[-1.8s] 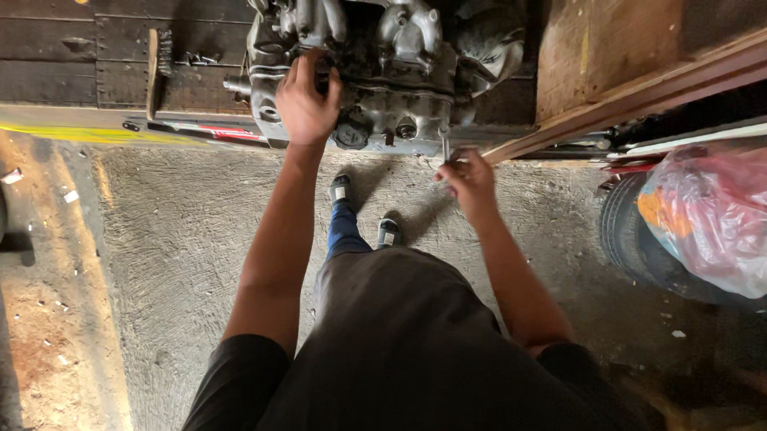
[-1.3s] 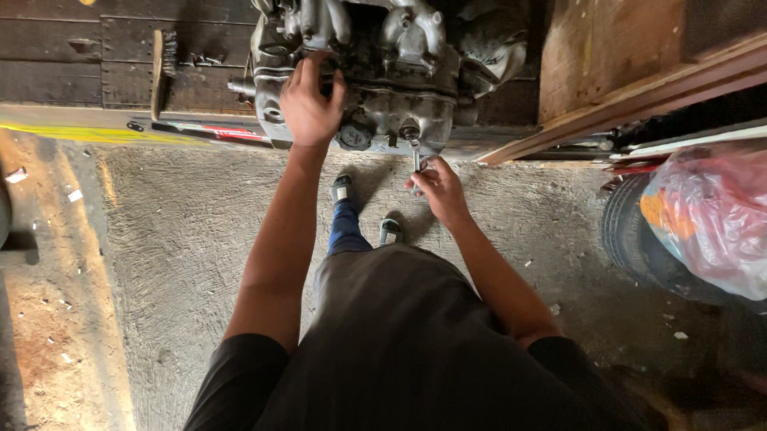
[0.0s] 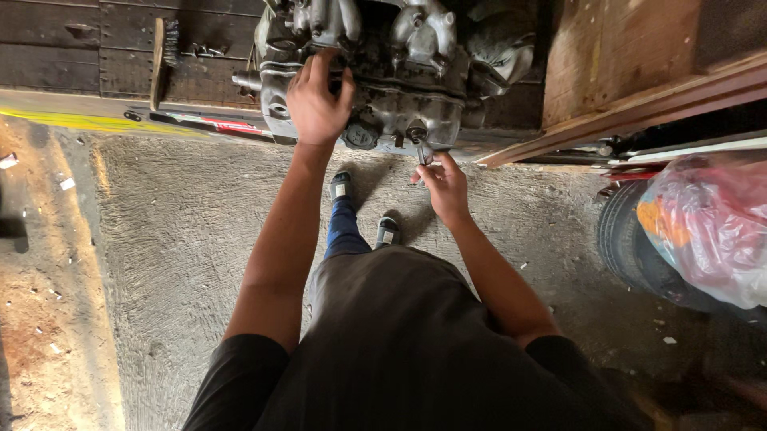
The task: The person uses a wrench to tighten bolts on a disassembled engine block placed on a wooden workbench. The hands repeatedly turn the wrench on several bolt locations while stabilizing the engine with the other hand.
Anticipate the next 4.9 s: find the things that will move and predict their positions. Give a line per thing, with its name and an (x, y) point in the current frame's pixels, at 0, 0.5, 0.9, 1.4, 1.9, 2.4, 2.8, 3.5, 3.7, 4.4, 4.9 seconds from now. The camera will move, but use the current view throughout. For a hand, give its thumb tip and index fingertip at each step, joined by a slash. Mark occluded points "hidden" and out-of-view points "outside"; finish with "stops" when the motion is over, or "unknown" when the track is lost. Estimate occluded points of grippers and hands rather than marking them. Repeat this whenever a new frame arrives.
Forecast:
silver metal wrench: (423, 162) (422, 163) (425, 162) (427, 161) (455, 139) (462, 133) (427, 174) (437, 159) (457, 153) (469, 162) (429, 172)
right hand: (420, 167)/(423, 163) (419, 170)/(422, 163) (423, 172)/(425, 166) (423, 166)/(426, 163) (444, 140)/(456, 141) (466, 145)/(466, 138) (426, 176)/(428, 170) (432, 161)/(433, 155) (448, 151)/(455, 142) (471, 165)/(473, 156) (427, 180)/(428, 171)

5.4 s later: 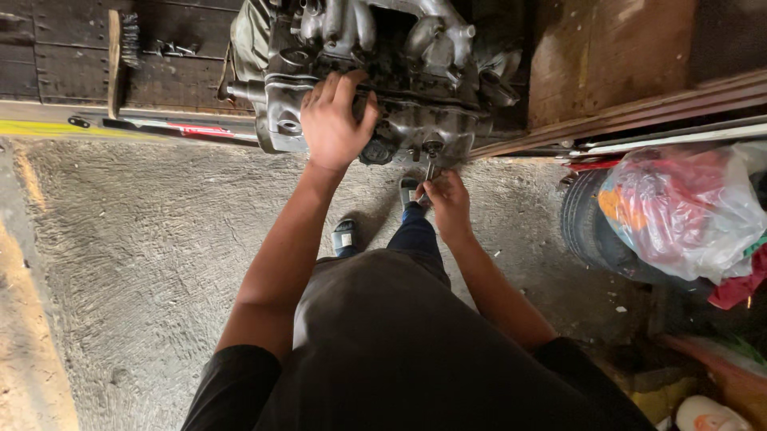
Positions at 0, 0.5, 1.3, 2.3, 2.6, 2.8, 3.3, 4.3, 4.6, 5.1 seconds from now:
silver metal wrench: (428, 177) (428, 175) (462, 161) (424, 174) (421, 173) (419, 172) (460, 158) (424, 172) (422, 174) (415, 168)
right hand: (427, 183)/(429, 176) (428, 179)/(430, 172) (466, 166)/(471, 156) (424, 177)/(423, 172) (420, 177)/(419, 172) (419, 175)/(419, 170) (454, 162)/(461, 155) (427, 177)/(427, 170) (425, 177)/(424, 170) (414, 170)/(415, 168)

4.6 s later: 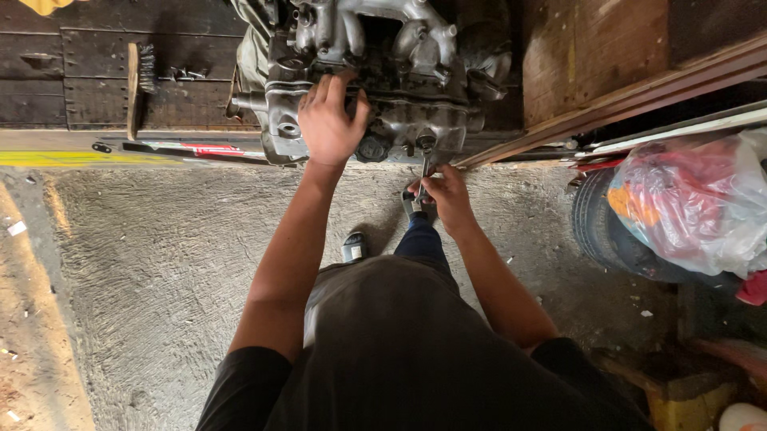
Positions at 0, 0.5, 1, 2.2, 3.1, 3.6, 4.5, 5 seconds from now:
silver metal wrench: (423, 176) (416, 171) (455, 156) (415, 175) (452, 148) (461, 152) (416, 165) (444, 158)
right hand: (427, 178)/(425, 172) (416, 172)/(416, 170) (454, 161)/(460, 152) (415, 176)/(416, 173) (462, 157)/(457, 148) (465, 153)/(463, 154) (414, 165)/(411, 166) (437, 159)/(439, 159)

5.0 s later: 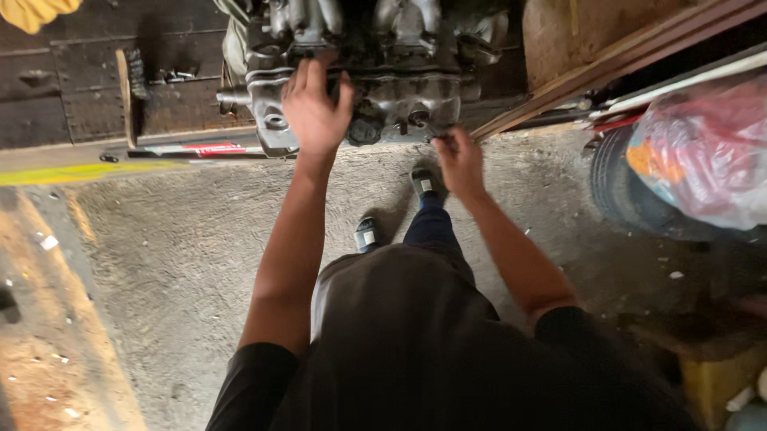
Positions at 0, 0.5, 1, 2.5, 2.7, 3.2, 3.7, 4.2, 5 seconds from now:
silver metal wrench: (441, 136) (455, 122) (418, 160) (411, 150) (419, 152) (447, 126) (425, 163) (416, 157) (445, 140)
right hand: (434, 139)/(436, 138) (459, 131)/(469, 120) (421, 158)/(419, 156) (409, 154)/(409, 151) (416, 151)/(415, 150) (455, 127)/(455, 121) (426, 162)/(425, 157) (416, 156)/(415, 153) (444, 143)/(446, 134)

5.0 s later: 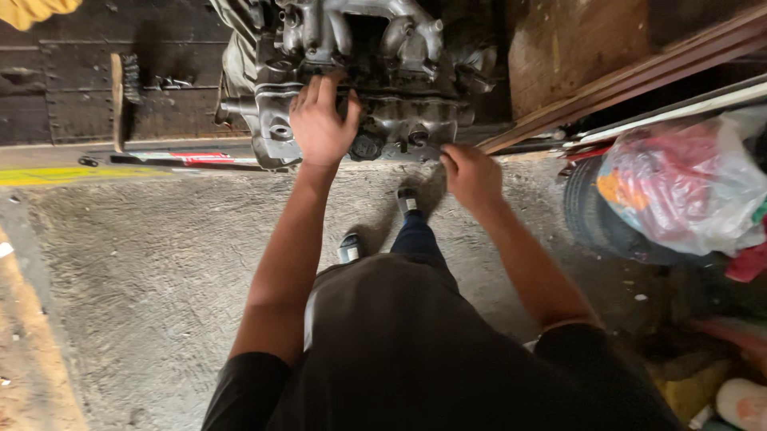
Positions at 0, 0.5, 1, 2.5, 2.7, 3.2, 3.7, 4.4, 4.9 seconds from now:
silver metal wrench: (443, 153) (460, 140) (416, 168) (475, 125) (438, 167) (417, 169) (416, 168) (437, 129) (471, 128)
right hand: (442, 156)/(444, 148) (464, 151)/(468, 145) (414, 169)/(412, 168) (473, 131)/(476, 124) (440, 164)/(435, 162) (419, 173)/(418, 164) (415, 169)/(419, 165) (453, 144)/(445, 129) (466, 127)/(468, 130)

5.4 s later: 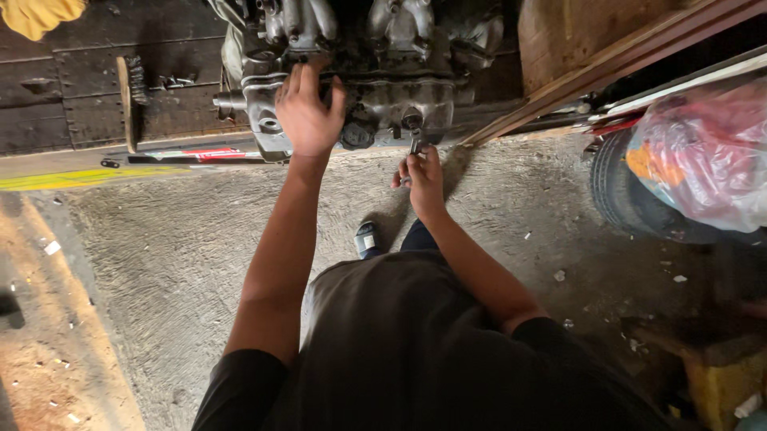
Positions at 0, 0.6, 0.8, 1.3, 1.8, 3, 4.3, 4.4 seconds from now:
silver metal wrench: (412, 153) (417, 153) (439, 146) (427, 124) (427, 157) (414, 157) (428, 111) (419, 112)
right hand: (409, 158)/(411, 155) (412, 154)/(412, 153) (431, 147)/(436, 146) (452, 133)/(445, 118) (428, 163)/(428, 163) (412, 161)/(413, 164) (445, 105)/(447, 104) (445, 105)/(449, 103)

